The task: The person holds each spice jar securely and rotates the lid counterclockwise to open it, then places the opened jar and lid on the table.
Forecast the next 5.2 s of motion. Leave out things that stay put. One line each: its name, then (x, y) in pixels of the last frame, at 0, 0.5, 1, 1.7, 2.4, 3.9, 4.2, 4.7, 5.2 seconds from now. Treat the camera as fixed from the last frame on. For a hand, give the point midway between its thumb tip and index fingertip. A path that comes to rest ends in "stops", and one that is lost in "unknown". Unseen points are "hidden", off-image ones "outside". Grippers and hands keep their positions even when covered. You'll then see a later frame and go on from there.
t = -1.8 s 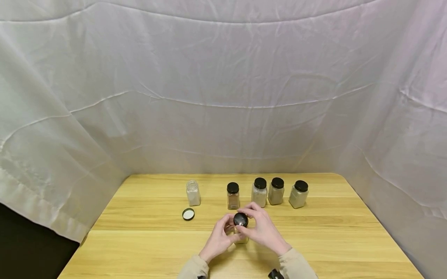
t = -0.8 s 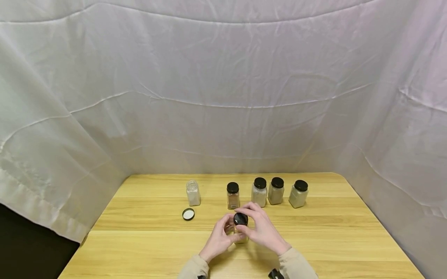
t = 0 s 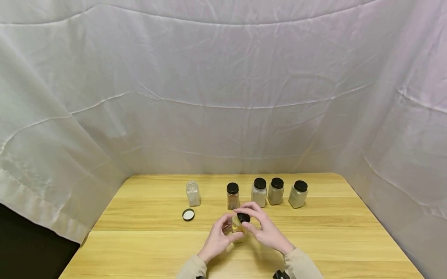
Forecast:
glass jar of yellow spice: (237, 229) (227, 220) (216, 208) (212, 194) stops
black jar lid: (244, 218) (242, 216) (237, 215) (230, 218) (222, 217) (209, 213) stops
left hand: (243, 223) (230, 214) (218, 203) (211, 189) (205, 194) (202, 201) (211, 200) (228, 197) (232, 192)
right hand: (239, 217) (240, 216) (233, 215) (227, 218) (221, 217) (217, 217) (228, 221) (247, 219) (248, 219)

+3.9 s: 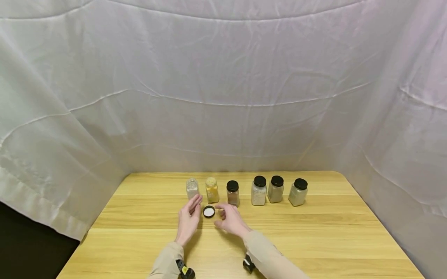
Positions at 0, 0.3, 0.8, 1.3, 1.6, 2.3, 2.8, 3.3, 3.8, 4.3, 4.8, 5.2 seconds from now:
glass jar of brown spice: (233, 198) (233, 198) (233, 198) (233, 198) (233, 198) (237, 211) (240, 221) stops
black jar lid: (233, 186) (233, 186) (233, 186) (233, 186) (233, 186) (236, 201) (240, 209) stops
left hand: (201, 199) (211, 199) (228, 195) (232, 190) (234, 188) (240, 204) (243, 214) (244, 218) stops
right hand: (216, 215) (227, 219) (247, 217) (248, 218) (248, 218) (245, 212) (239, 210) stops

